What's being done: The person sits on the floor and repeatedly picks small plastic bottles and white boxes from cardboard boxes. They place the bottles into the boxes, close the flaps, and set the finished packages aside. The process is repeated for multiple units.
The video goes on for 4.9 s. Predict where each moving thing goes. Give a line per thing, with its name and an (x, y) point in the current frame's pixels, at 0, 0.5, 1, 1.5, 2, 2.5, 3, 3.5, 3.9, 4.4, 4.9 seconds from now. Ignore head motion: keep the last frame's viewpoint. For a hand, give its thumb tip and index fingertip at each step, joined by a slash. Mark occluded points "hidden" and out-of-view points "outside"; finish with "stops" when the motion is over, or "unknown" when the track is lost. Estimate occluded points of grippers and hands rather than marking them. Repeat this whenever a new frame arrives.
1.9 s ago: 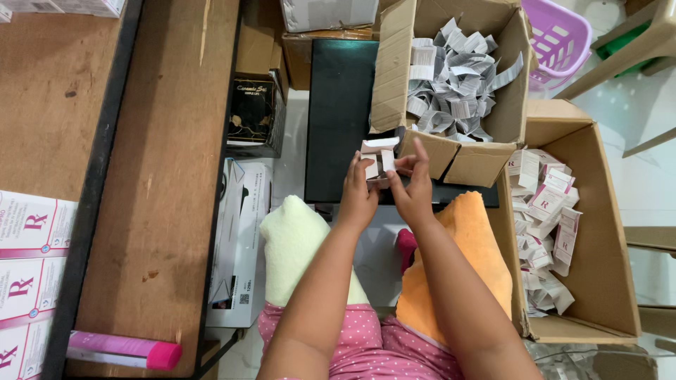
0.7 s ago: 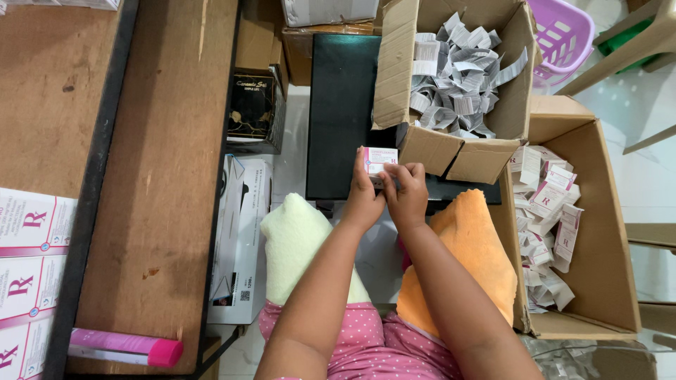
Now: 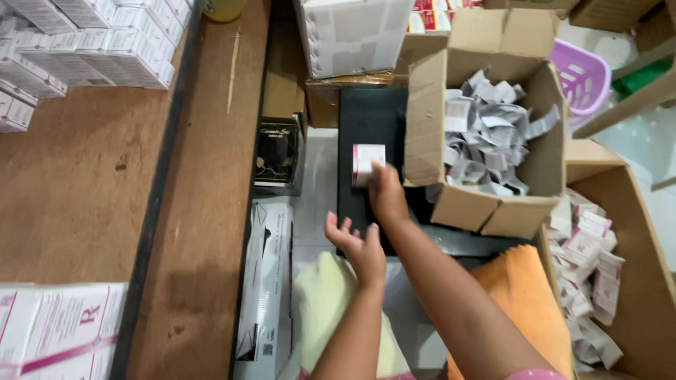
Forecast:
white and pink Rx box: (368, 165) (364, 97) (336, 123) stops
clear plastic bottle: hidden hidden hidden hidden hidden hidden hidden outside (560, 367) (561, 362) (561, 361)
left hand: (373, 225)/(332, 213) (382, 225)/(348, 206) (371, 234)/(345, 219) (441, 279)/(443, 252) outside outside outside outside outside/(570, 355) (579, 376)/(563, 346) (578, 375)/(565, 347)
right hand: (371, 181)/(375, 165) (368, 106)/(370, 99) (393, 193)/(400, 174) outside outside outside outside outside (541, 337)/(538, 316) (503, 302)/(510, 277) (490, 315)/(495, 306)

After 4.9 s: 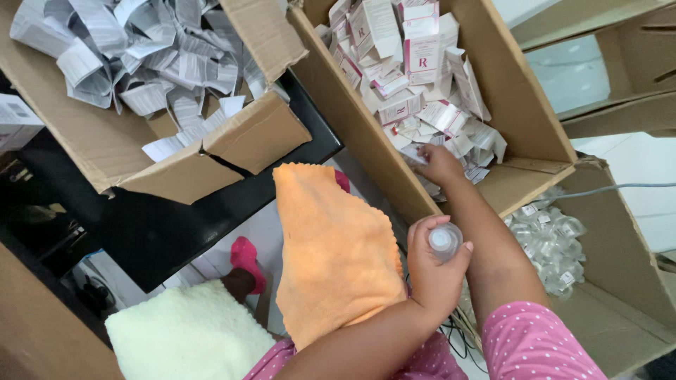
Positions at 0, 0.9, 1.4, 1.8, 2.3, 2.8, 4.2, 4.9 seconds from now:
clear plastic bottle: (444, 241) (453, 240) (452, 238) (454, 238) (455, 238) (457, 242) (114, 280) (91, 298)
small white carton: hidden hidden hidden hidden hidden hidden (418, 233) (193, 279)
left hand: (467, 246)/(446, 220) (473, 250)/(453, 222) (473, 248)/(454, 221) (474, 251)/(456, 222) (475, 250)/(457, 221) (479, 253)/(460, 225) (145, 245)/(108, 247) (186, 312)/(114, 298)
right hand: (417, 169)/(422, 152) (426, 158)/(430, 138) (435, 149)/(438, 134) (446, 156)/(447, 147) (417, 164)/(433, 146) (426, 143)/(414, 124) (418, 239)/(418, 179) (179, 295)/(167, 244)

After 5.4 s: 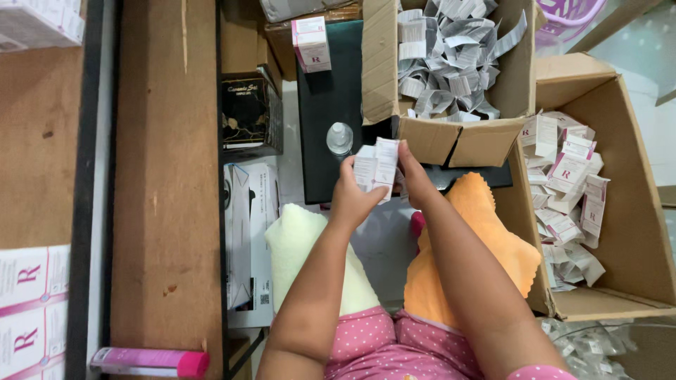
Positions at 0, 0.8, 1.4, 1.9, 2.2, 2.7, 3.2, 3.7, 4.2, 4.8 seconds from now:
small white carton: (377, 168) (359, 161) (392, 219) (393, 226) (396, 231) (395, 225) (397, 217) (387, 217) (378, 202) (377, 199)
red-capped glass vial: hidden (379, 150) (369, 167) stops
left hand: (384, 186)/(358, 156) (383, 184)/(337, 148) (403, 248)/(383, 207) (401, 233)/(385, 219) (405, 239)/(386, 231) (389, 229)/(388, 219) (400, 234)/(392, 203) (384, 198)/(381, 190) (367, 186)/(365, 181) (378, 196)/(364, 179)
right hand: (403, 140)/(379, 151) (382, 166)/(394, 133) (407, 221)/(405, 197) (392, 239)/(404, 229) (395, 243)/(406, 228) (402, 223)/(408, 215) (407, 205)/(409, 203) (403, 198)/(387, 193) (397, 227)/(396, 190) (391, 221)/(397, 211)

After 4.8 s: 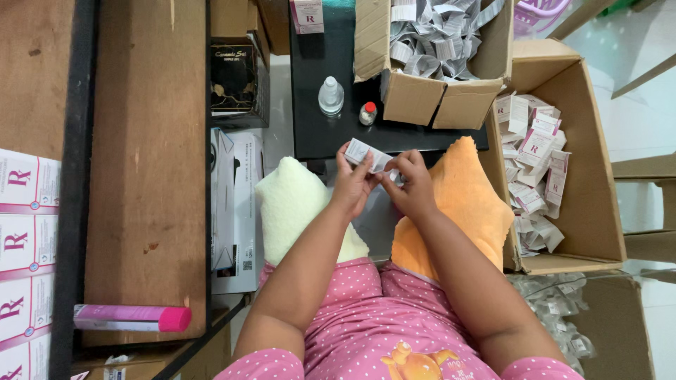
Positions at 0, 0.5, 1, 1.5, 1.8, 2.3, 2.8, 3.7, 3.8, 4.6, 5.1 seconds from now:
small white carton: (369, 158) (374, 152) (373, 149) (373, 149) (369, 152) (378, 157) (384, 166) (384, 171) (375, 162) (386, 169) (377, 159)
left hand: (370, 156)/(355, 142) (373, 169)/(362, 139) (375, 157)/(358, 132) (376, 159)/(360, 132) (361, 153)/(356, 141) (373, 163)/(363, 142) (389, 176)/(380, 145) (373, 176)/(377, 155) (368, 172)/(371, 147) (369, 176)/(389, 159) (368, 160)/(366, 150)
right hand: (382, 178)/(388, 168) (390, 174)/(390, 154) (386, 177)/(388, 160) (387, 171)/(395, 174) (416, 156)/(414, 147) (388, 171)/(392, 152) (377, 193)/(379, 156) (386, 183)/(398, 173) (393, 182)/(401, 177) (404, 158)/(397, 164) (403, 147)/(404, 150)

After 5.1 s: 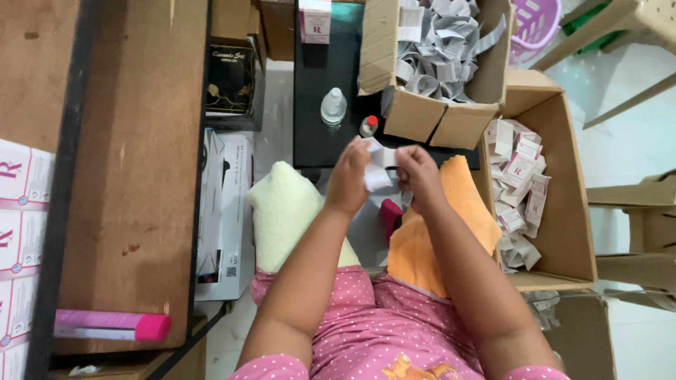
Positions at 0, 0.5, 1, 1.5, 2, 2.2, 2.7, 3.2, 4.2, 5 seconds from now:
small white carton: (378, 165) (340, 132) (337, 129) (356, 123) stops
red-capped glass vial: (369, 127) (364, 123) (394, 138) (388, 147) (379, 147) (403, 166) (400, 164) (392, 154) (402, 154) (378, 160)
small paper leaflet: hidden hidden hidden (409, 182) (390, 180) (398, 167) (393, 172) (385, 161) (394, 158) (371, 166)
left hand: (367, 165)/(365, 155) (357, 143)/(337, 139) (360, 149)/(335, 134) (375, 164)/(353, 137) (384, 167)/(372, 144) (396, 187)/(395, 159) (396, 182)/(392, 156) (388, 172)/(385, 147) (339, 143)/(327, 128) (363, 139)/(347, 131)
right hand: (400, 153)/(401, 156) (364, 129)/(371, 113) (406, 131)/(409, 136) (399, 147)/(390, 141) (426, 131)/(381, 141) (430, 132)/(383, 147) (435, 135)/(386, 149) (411, 142)/(396, 151) (398, 154)/(397, 154) (378, 164)/(375, 150)

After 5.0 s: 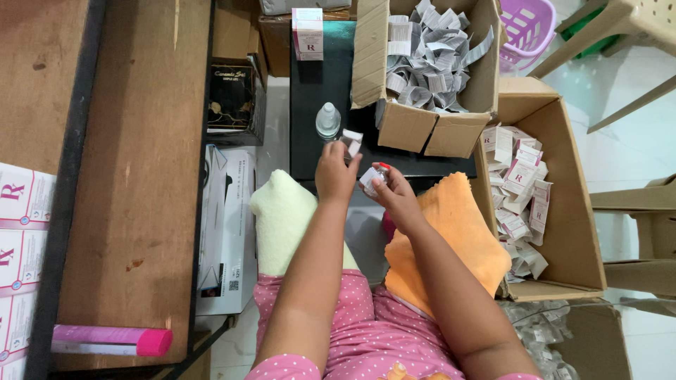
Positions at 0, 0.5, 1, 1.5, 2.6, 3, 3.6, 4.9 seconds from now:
red-capped glass vial: (375, 177) (351, 151) (367, 146) (375, 153) (365, 156) (364, 157) (359, 154) hidden
small paper leaflet: (370, 182) (346, 156) hidden hidden hidden hidden hidden hidden
right hand: (377, 180)/(373, 165) (348, 162)/(350, 142) (360, 155)/(369, 132) (365, 159)/(378, 143) (358, 161)/(363, 144) (369, 152)/(372, 142) (358, 157)/(361, 145) (371, 161)/(364, 152)

